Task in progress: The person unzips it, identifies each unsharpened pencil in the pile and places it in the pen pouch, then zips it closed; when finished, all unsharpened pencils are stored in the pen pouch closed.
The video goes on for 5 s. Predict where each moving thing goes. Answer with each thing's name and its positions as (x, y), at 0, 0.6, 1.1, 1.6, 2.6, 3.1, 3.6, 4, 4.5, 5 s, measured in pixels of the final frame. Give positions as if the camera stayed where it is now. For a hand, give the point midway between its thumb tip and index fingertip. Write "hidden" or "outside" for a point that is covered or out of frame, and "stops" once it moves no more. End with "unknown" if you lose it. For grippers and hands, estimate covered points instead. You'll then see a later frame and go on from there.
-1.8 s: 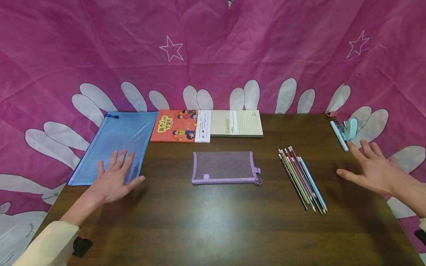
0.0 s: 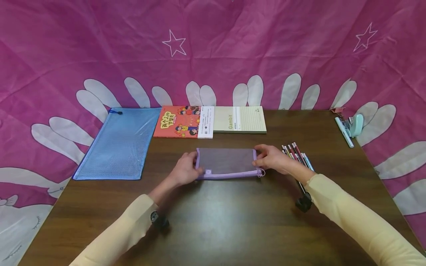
left hand: (200, 162) (251, 174) (258, 172) (252, 176) (250, 177) (223, 178) (194, 178) (192, 181) (199, 180) (227, 175)

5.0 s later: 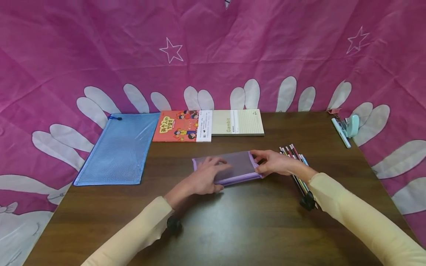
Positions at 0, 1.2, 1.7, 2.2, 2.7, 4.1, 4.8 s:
purple mesh pen pouch: (228, 168) (224, 175) (224, 178) (223, 178) (223, 177) (225, 176) (226, 176)
dark pencil with white eraser: hidden (296, 182) (296, 182) (292, 182) (279, 172) (235, 168) hidden
left hand: (226, 178) (226, 177) (225, 174) (225, 172) (225, 168) (228, 165) (227, 165)
right hand: (251, 162) (282, 161) (283, 165) (279, 165) (273, 154) (240, 157) (248, 156)

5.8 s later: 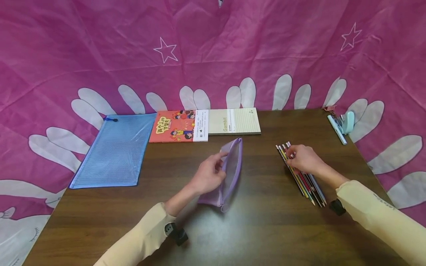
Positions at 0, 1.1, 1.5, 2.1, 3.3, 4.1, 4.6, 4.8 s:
dark striped pencil: (292, 173) (289, 172) (288, 174) (270, 166) (238, 167) (232, 167) hidden hidden
right hand: (285, 160) (278, 159) (277, 160) (269, 151) (243, 150) (237, 157) (247, 153) (263, 152)

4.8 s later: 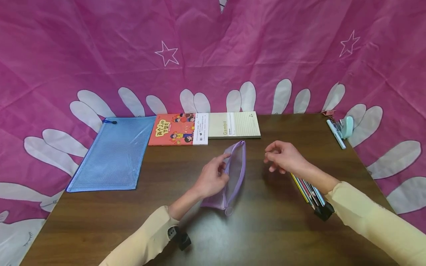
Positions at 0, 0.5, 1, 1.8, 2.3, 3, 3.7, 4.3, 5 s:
yellow pencil: (295, 179) (295, 179) (295, 179) (294, 180) (293, 181) (287, 174) (267, 170) (249, 174) (238, 170)
right hand: (264, 156) (284, 164) (284, 166) (282, 163) (280, 163) (281, 156) (268, 147) (249, 150) (239, 159)

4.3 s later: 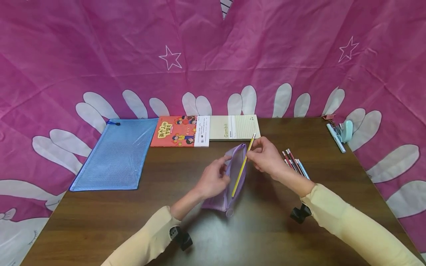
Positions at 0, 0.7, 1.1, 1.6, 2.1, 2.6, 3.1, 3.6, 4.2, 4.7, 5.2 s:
purple mesh pen pouch: (230, 179) (228, 178) (229, 177) (229, 177) (227, 173) (224, 172) (227, 174) (228, 176) stops
yellow pencil: (243, 166) (235, 168) (233, 166) (232, 163) (228, 170) (227, 171) (229, 169) (231, 165) hidden hidden hidden
left hand: (227, 168) (227, 165) (227, 164) (225, 164) (220, 162) (219, 162) (221, 162) (223, 163) stops
right hand: (249, 152) (239, 161) (239, 158) (247, 158) (265, 155) (272, 156) (288, 159) (294, 162) (294, 164) (293, 165) (292, 167)

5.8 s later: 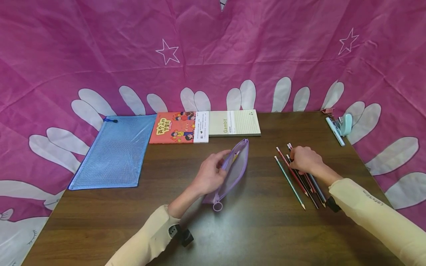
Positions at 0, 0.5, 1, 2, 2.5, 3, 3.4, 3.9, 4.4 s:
pink and black striped pencil: (300, 177) (298, 173) (282, 167) (241, 161) (238, 167) (234, 166) hidden hidden hidden
right hand: (289, 162) (290, 150) (279, 141) (248, 136) (243, 148) (253, 144) (277, 144) (295, 153) (300, 160)

